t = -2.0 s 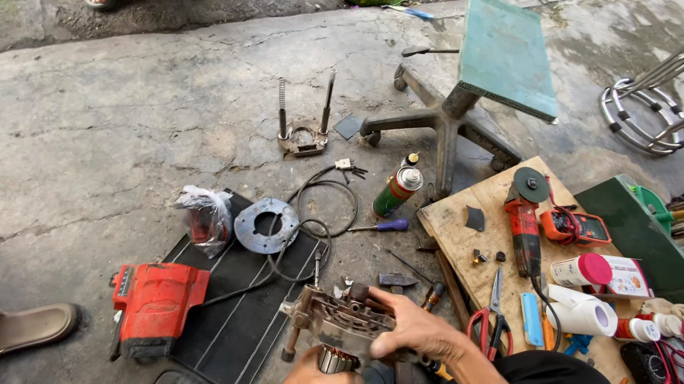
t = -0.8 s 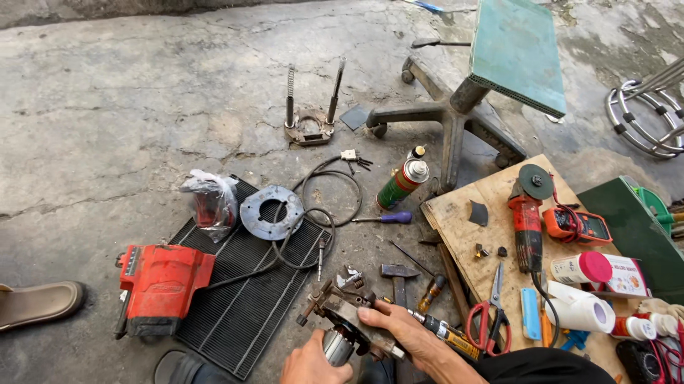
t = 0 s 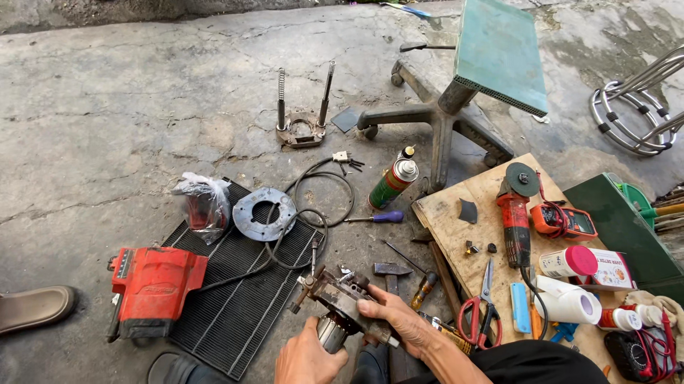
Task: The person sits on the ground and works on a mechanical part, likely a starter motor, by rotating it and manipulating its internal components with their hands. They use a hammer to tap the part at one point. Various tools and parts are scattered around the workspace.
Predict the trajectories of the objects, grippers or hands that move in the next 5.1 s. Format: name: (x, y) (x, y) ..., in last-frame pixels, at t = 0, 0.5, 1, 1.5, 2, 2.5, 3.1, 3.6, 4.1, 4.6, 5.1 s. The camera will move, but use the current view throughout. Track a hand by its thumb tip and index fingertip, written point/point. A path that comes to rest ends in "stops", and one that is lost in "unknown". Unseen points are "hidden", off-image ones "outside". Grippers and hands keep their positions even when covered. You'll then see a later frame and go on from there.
motor armature with metal end housing: (343, 309) (336, 306) (336, 309) (343, 314) (340, 311) (327, 303) (281, 316) hidden hidden hidden (320, 317)
short metal collet shaft: (314, 256) (314, 256) (314, 256) (314, 256) (314, 256) (314, 256) (314, 256) (317, 261) (362, 277) (364, 285) (345, 292)
left hand: (345, 356)/(321, 331) (339, 352)/(313, 336) (340, 357)/(315, 329) (342, 362)/(321, 348) (340, 359)/(315, 335) (335, 344)/(309, 325) (287, 312)/(299, 306) unknown
right hand: (358, 308)/(348, 299) (358, 267)/(347, 275) (351, 276)/(353, 285) (350, 280)/(360, 293) (356, 272)/(358, 292) (351, 291)/(346, 324) (338, 318)/(334, 281) (313, 262)/(322, 256) (353, 282)/(354, 273) (357, 292)/(365, 282) (346, 321)/(357, 272)

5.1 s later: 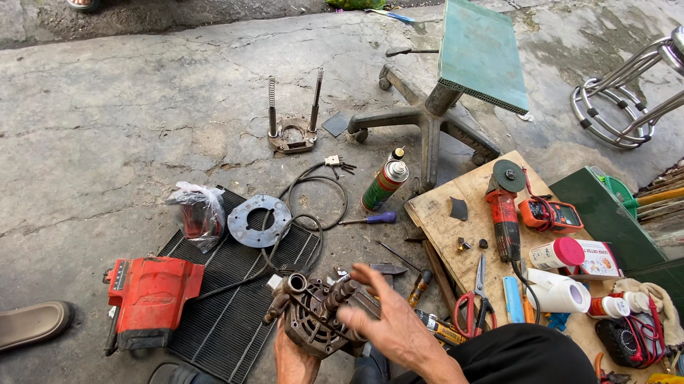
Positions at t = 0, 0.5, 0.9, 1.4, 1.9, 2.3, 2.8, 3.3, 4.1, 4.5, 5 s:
motor armature with metal end housing: (318, 316) (324, 291) (324, 288) (330, 293) (344, 285) (343, 290) (346, 289) (346, 291) (343, 296) stops
short metal collet shaft: (342, 290) (351, 260) (346, 260) (356, 268) (365, 235) (373, 258) (367, 245) (372, 262) (369, 268) (364, 266) (365, 255)
left hand: (324, 320)/(308, 304) (321, 323)/(308, 306) (321, 321)/(302, 305) (332, 333)/(307, 315) (340, 329)/(352, 348) (341, 344)/(324, 303) (351, 326)/(348, 336) (345, 338)/(322, 311) (342, 344)/(322, 312) (348, 345)/(334, 337) (354, 339)/(341, 336)
right hand: (344, 315)/(353, 269) (327, 314)/(332, 287) (337, 277)/(336, 295) (342, 332)/(346, 310) (371, 313)/(370, 269) (363, 319)/(369, 284) (372, 315)/(372, 274) (362, 319)/(374, 283) (360, 323)/(372, 289) (364, 326)/(366, 289) (371, 322)/(369, 283)

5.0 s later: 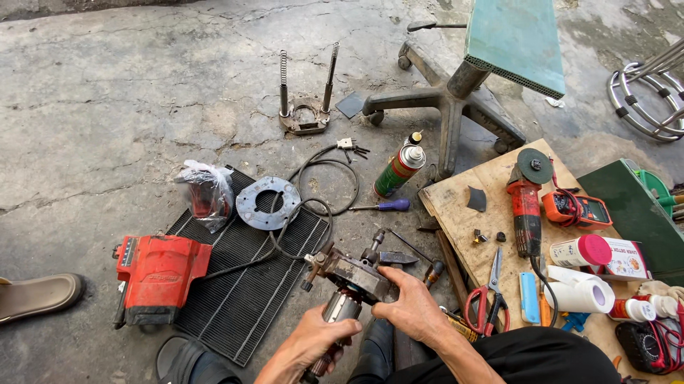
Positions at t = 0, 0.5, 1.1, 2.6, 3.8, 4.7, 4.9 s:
motor armature with metal end housing: (349, 286) (344, 282) (337, 277) (330, 270) (318, 281) (325, 270) (316, 270)
short metal collet shaft: (375, 243) (373, 240) (365, 236) (336, 256) (322, 277) (352, 270) (346, 265)
left hand: (360, 329)/(346, 325) (359, 317)/(332, 300) (343, 317)/(323, 289) (309, 264)/(313, 261) (273, 258)/(287, 263) (278, 242)/(293, 257) (271, 245)/(283, 259)
right hand: (378, 313)/(377, 272) (371, 307)/(376, 266) (361, 307)/(364, 265) (360, 270)/(357, 263) (323, 296)/(312, 312) (390, 281)/(406, 285) (385, 284)/(402, 286)

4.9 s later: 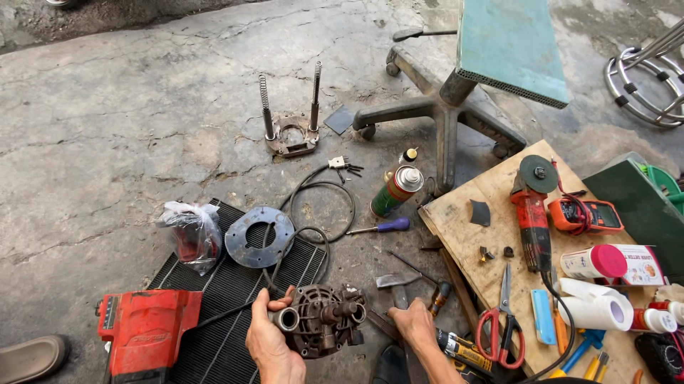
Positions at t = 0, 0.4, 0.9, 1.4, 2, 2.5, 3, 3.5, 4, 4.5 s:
motor armature with metal end housing: (316, 320) (302, 322) (309, 325) (332, 317) (321, 316) (317, 315) (332, 302) (320, 319) (322, 333) (319, 336)
short metal collet shaft: (348, 310) (330, 308) (338, 309) (360, 308) (350, 299) (346, 304) (353, 303) (360, 301) (357, 314) (354, 325)
hammer: (400, 293) (411, 307) (393, 323) (460, 310) (467, 310) (474, 309) (406, 318) (407, 275) (380, 263) (380, 263)
left hand: (265, 296)/(279, 312) (249, 300)/(269, 312) (257, 302)/(275, 320) (282, 291)/(300, 310) (274, 287)/(293, 304) (271, 285)/(288, 297) (284, 277)/(300, 297) (281, 289)/(303, 310) (292, 299)/(314, 321) (297, 299)/(316, 321)
right hand: (392, 314)/(410, 314) (413, 364)/outside outside outside outside (470, 376)/(471, 383) outside/(423, 381) (418, 337)/(426, 343) (351, 307)/(357, 322) (345, 318)/(351, 325)

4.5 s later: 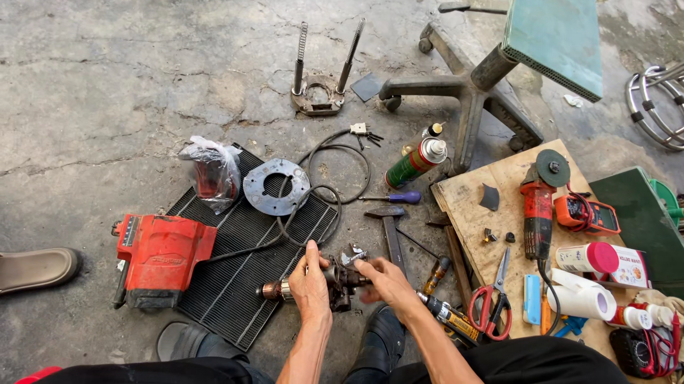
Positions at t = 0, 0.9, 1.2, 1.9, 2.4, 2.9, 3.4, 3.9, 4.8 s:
right hand: (354, 271)/(356, 280) (354, 273)/(353, 277) (353, 275)/(353, 277) (358, 291)/(356, 279) (354, 290)/(354, 280) (355, 293)/(356, 283) (355, 295)/(355, 283) (354, 293)/(355, 283) (356, 274)/(355, 284)

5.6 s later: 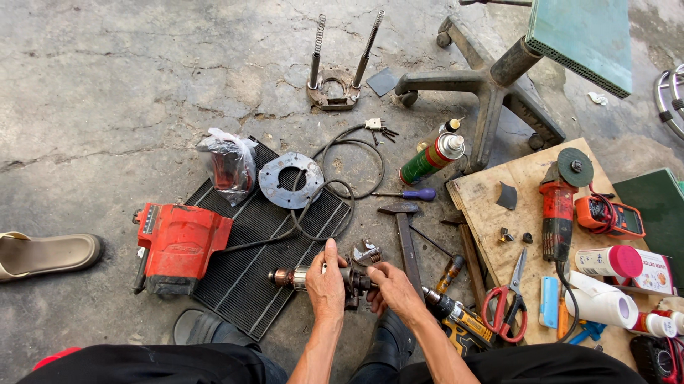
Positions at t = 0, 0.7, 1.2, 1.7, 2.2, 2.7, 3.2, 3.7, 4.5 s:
motor armature with metal end housing: (341, 281) (342, 275) (340, 267) (353, 265) (342, 294) (328, 300) (329, 280) (335, 275) (324, 265)
left hand: (329, 246)/(344, 271) (342, 244)/(346, 243) (306, 273)/(314, 287) (334, 251)/(328, 247) (329, 269)/(323, 265) (324, 285)/(314, 266) (321, 279)/(301, 260) (331, 291)/(304, 262) (310, 279)/(286, 260)
right hand: (369, 274)/(366, 276) (347, 311)/(358, 256) (345, 280)/(367, 246) (363, 283)/(375, 249) (379, 262)/(373, 279) (360, 258)/(341, 276) (351, 279)/(352, 257) (357, 278)/(365, 248) (391, 263)/(380, 248)

